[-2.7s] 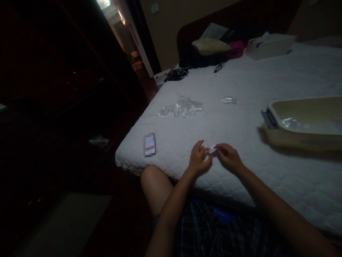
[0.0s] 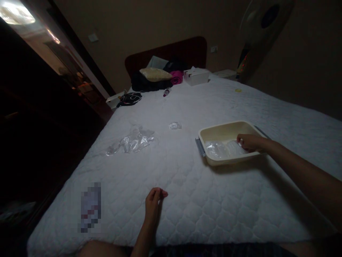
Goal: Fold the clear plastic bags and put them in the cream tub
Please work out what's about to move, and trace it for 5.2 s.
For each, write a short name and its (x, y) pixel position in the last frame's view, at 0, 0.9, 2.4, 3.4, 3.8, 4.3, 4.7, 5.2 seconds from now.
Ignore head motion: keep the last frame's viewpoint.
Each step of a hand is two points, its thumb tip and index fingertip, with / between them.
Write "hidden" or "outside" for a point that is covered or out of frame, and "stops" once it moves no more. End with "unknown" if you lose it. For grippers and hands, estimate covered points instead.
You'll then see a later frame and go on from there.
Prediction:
clear glove-shaped plastic bag: (175, 126) (175, 126) (177, 127) (172, 176) (172, 173) (167, 183) (166, 181) (168, 178)
left hand: (160, 188)/(162, 192) (160, 188)/(162, 192) (161, 187)/(166, 195) (159, 186)/(162, 190) (162, 180)/(165, 175) (159, 178)/(164, 179) (156, 177)/(163, 180) (163, 181)/(162, 178)
right hand: (244, 145)/(238, 144) (243, 144)/(239, 146) (173, 134)/(175, 129) (172, 175)/(176, 178) (173, 175)/(176, 173) (170, 176)/(176, 178) (169, 179)/(171, 177) (168, 182)/(172, 180)

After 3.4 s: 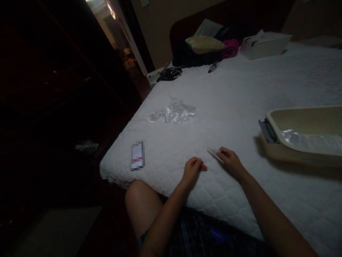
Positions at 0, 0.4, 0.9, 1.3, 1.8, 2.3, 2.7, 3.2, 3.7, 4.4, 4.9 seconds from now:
clear glove-shaped plastic bag: (215, 154) (218, 151) (209, 158) (208, 157) (211, 154) (212, 156) (213, 154) (210, 163) (211, 169) (219, 165) (218, 157)
left hand: (202, 158)/(202, 163) (208, 153)/(208, 150) (203, 151)/(205, 154) (199, 149)/(204, 154) (208, 155)/(203, 153) (204, 153)/(204, 154) (205, 154)/(201, 148) (193, 146)/(197, 154) (197, 148)/(200, 156) (206, 154)/(205, 155) (203, 141)/(201, 146)
right hand: (216, 152)/(219, 157) (220, 152)/(221, 152) (216, 152)/(220, 157) (215, 155)/(215, 154) (213, 157)/(216, 158) (223, 149)/(224, 152) (224, 149)/(225, 152) (226, 150)/(223, 149) (215, 158)/(214, 152) (230, 146)/(228, 146) (228, 135)/(226, 137)

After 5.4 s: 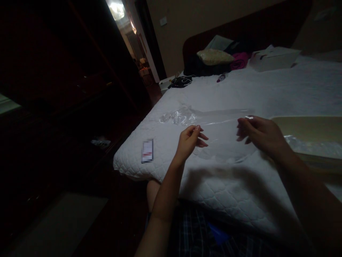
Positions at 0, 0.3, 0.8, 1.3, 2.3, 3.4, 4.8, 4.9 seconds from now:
clear glove-shaped plastic bag: (223, 136) (221, 137) (215, 153) (212, 154) (214, 156) (215, 163) (220, 169) (221, 169)
left hand: (202, 124)/(202, 132) (198, 124)/(199, 131) (196, 141)/(196, 143) (195, 142)/(194, 145) (206, 156)/(207, 147) (206, 161)/(207, 151) (207, 155)/(203, 151) (210, 153)/(207, 151)
right hand: (238, 119)/(238, 130) (232, 121)/(233, 126) (223, 143)/(224, 142) (226, 143)/(227, 141) (221, 157)/(219, 155) (208, 149)/(208, 143) (235, 138)/(231, 136) (235, 138)/(231, 136)

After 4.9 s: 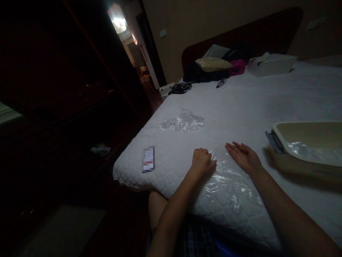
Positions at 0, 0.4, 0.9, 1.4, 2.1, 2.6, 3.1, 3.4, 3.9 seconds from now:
clear glove-shaped plastic bag: (227, 178) (226, 176) (223, 174) (222, 176) (219, 177) (221, 169) (222, 169) (219, 166) (218, 168)
left hand: (215, 161)/(211, 159) (205, 150)/(207, 150) (197, 144)/(198, 144) (197, 168)/(201, 166) (193, 172)/(199, 170) (188, 173)/(196, 169) (190, 174)/(199, 168) (198, 171)/(200, 166) (203, 169)/(201, 164)
right hand: (240, 145)/(235, 142) (239, 145)/(234, 143) (241, 145)/(234, 142) (243, 144)/(234, 142) (225, 146)/(225, 145) (195, 181)/(194, 179) (197, 177)/(195, 179) (203, 169)/(202, 169) (211, 163)/(210, 159)

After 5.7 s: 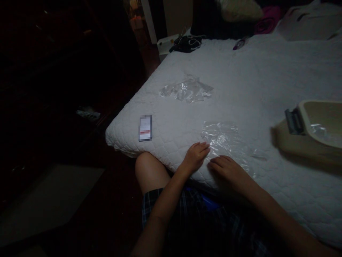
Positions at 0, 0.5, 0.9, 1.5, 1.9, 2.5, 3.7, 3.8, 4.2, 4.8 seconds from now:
left hand: (205, 154)/(211, 151) (205, 155)/(211, 152) (205, 154)/(211, 151) (205, 153)/(212, 149) (205, 153)/(213, 145) (209, 155)/(216, 149) (213, 157)/(219, 153) (216, 159)/(221, 154) (217, 160)/(219, 156) (217, 160)/(219, 156)
right hand: (215, 168)/(209, 167) (213, 172)/(209, 166) (217, 169)/(208, 166) (217, 166)/(211, 164) (223, 147)/(223, 146) (227, 138)/(228, 135) (236, 152)/(230, 148) (237, 163)/(229, 157) (237, 179)/(224, 172) (241, 168)/(231, 165)

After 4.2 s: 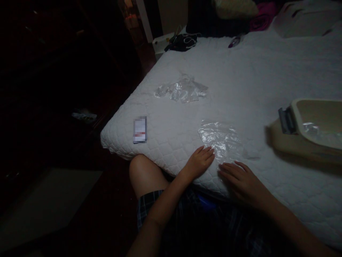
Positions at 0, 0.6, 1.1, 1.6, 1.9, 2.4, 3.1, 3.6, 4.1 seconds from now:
left hand: (211, 161)/(214, 157) (211, 161)/(214, 157) (212, 160)/(214, 156) (212, 161)/(216, 156) (213, 161)/(216, 157) (212, 160)/(215, 157) (222, 167)/(225, 158) stops
right hand: (231, 180)/(218, 173) (235, 169)/(225, 166) (224, 144)/(221, 144) (219, 141)/(217, 139) (218, 143)/(216, 144) (226, 143)/(222, 140) (249, 171)/(238, 165) (237, 155)/(233, 151) (228, 146)/(227, 142)

